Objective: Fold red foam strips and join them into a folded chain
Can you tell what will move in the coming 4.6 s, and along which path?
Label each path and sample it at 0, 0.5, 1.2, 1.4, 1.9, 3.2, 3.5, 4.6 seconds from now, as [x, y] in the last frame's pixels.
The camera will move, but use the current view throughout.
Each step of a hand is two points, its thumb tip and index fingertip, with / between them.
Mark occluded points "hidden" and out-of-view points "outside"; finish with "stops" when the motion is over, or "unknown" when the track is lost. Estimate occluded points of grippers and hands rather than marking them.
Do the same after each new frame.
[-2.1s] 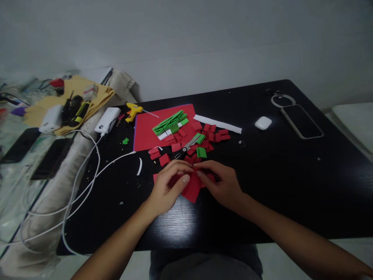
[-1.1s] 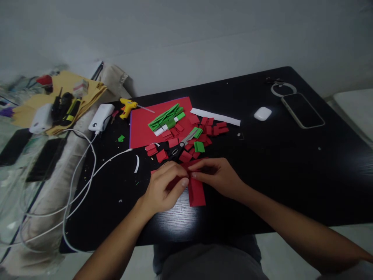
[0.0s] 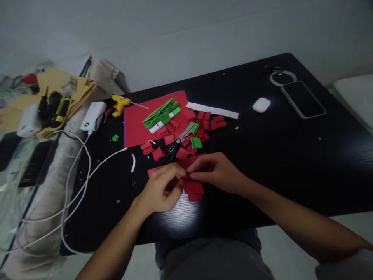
left hand: [180, 183]/[187, 181] [186, 182]/[189, 177] [188, 186]/[191, 183] [187, 185]/[192, 183] [187, 185]/[190, 180] [188, 185]/[189, 175] [188, 184]/[188, 167] [189, 184]/[191, 165]
right hand: [188, 177]/[187, 173] [189, 175]/[189, 171] [189, 178]/[192, 170] [190, 178]/[191, 170] [191, 177]/[191, 171] [189, 179]/[196, 173] [189, 178]/[197, 170] [192, 182]/[194, 170]

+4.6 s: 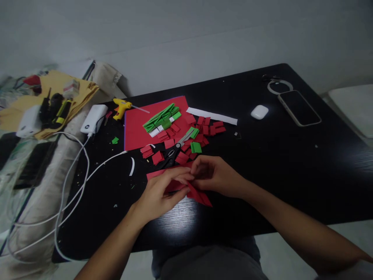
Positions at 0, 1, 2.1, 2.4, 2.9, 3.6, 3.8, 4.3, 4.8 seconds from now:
creased red foam strip: [196, 191] [200, 187] [198, 184] [196, 188] [195, 189] stops
left hand: [188, 189]/[190, 170] [186, 179]/[189, 179] [186, 176]/[187, 178] stops
right hand: [191, 187]/[193, 175] [192, 177]/[191, 171] [191, 174]/[195, 167] [191, 175]/[195, 170] [193, 175]/[195, 171] [192, 173]/[190, 172] [190, 173]/[189, 170] [189, 174]/[190, 170] [189, 177]/[189, 172]

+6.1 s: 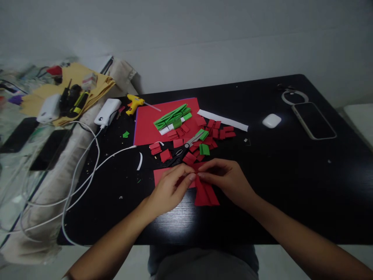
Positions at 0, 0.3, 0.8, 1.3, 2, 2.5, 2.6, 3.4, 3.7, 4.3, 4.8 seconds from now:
creased red foam strip: [204, 191] [205, 191] [206, 189] [205, 190] [206, 191] [202, 186] [202, 184] [203, 185] [206, 184] [203, 183] [202, 186]
left hand: [194, 176]/[196, 178] [195, 177]/[196, 179] [196, 179]/[196, 181] [195, 178]/[196, 183] [195, 175]/[194, 183] [194, 177]/[195, 172] [194, 179]/[195, 168] [192, 176]/[193, 171] stops

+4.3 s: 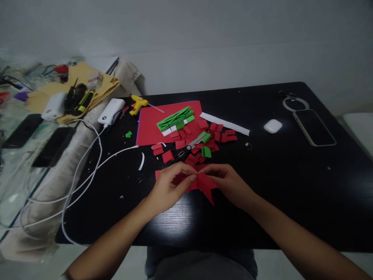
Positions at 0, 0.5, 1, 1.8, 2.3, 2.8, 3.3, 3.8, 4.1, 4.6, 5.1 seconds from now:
creased red foam strip: [205, 185] [204, 188] [202, 191] [200, 193] [200, 193] [200, 195] [201, 193] [200, 192] [199, 191] [196, 185] [196, 181]
left hand: [194, 176]/[196, 175] [193, 177]/[195, 176] [194, 176]/[194, 178] [194, 177]/[194, 180] [194, 177]/[194, 181] [194, 178]/[193, 183] [193, 176]/[194, 182] [192, 178]/[194, 183] [192, 179]/[193, 184] [191, 171]/[192, 175] [197, 190]/[201, 169]

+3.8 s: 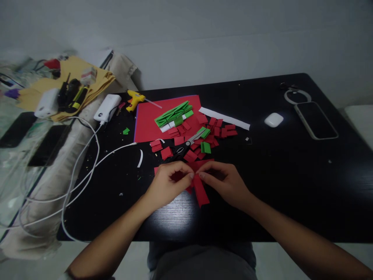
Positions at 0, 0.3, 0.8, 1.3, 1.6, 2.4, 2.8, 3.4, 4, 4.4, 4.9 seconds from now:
creased red foam strip: [199, 188] [199, 188] [195, 181] [195, 177] [196, 175] [198, 176] [199, 176] [193, 168] stops
left hand: [192, 174]/[193, 179] [191, 176]/[193, 180] [190, 168]/[192, 171] [196, 187]/[200, 165] [199, 182]/[198, 168] [200, 183]/[200, 168] [200, 182]/[201, 167] [194, 174]/[195, 159] [196, 175]/[197, 161] stops
right hand: [198, 174]/[196, 176] [198, 174]/[197, 177] [197, 176]/[197, 173] [199, 171]/[201, 168] [201, 170]/[201, 166] [201, 171]/[202, 165] [200, 172]/[201, 167] [197, 178]/[203, 166] [197, 178]/[208, 174] [196, 175]/[200, 168] [197, 174]/[199, 169]

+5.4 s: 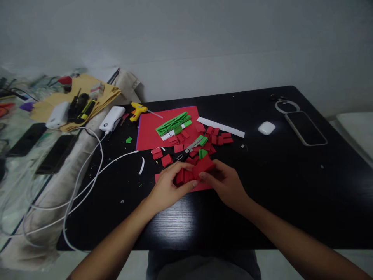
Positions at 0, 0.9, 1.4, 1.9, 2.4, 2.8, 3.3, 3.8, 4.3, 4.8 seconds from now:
left hand: [196, 181]/[194, 168] [197, 181]/[193, 169] [196, 180]/[192, 170] [196, 180]/[193, 169] [196, 179]/[193, 169] [197, 179]/[193, 174] [196, 182]/[192, 176] [197, 184]/[193, 176] [195, 180]/[191, 172] [194, 179]/[190, 173]
right hand: [199, 173]/[200, 173] [197, 180]/[202, 172] [196, 181]/[199, 173] [198, 178]/[197, 175] [199, 178]/[197, 176] [198, 178]/[196, 174] [198, 177]/[197, 173] [198, 179]/[198, 175] [196, 181]/[198, 172] [198, 173]/[199, 169]

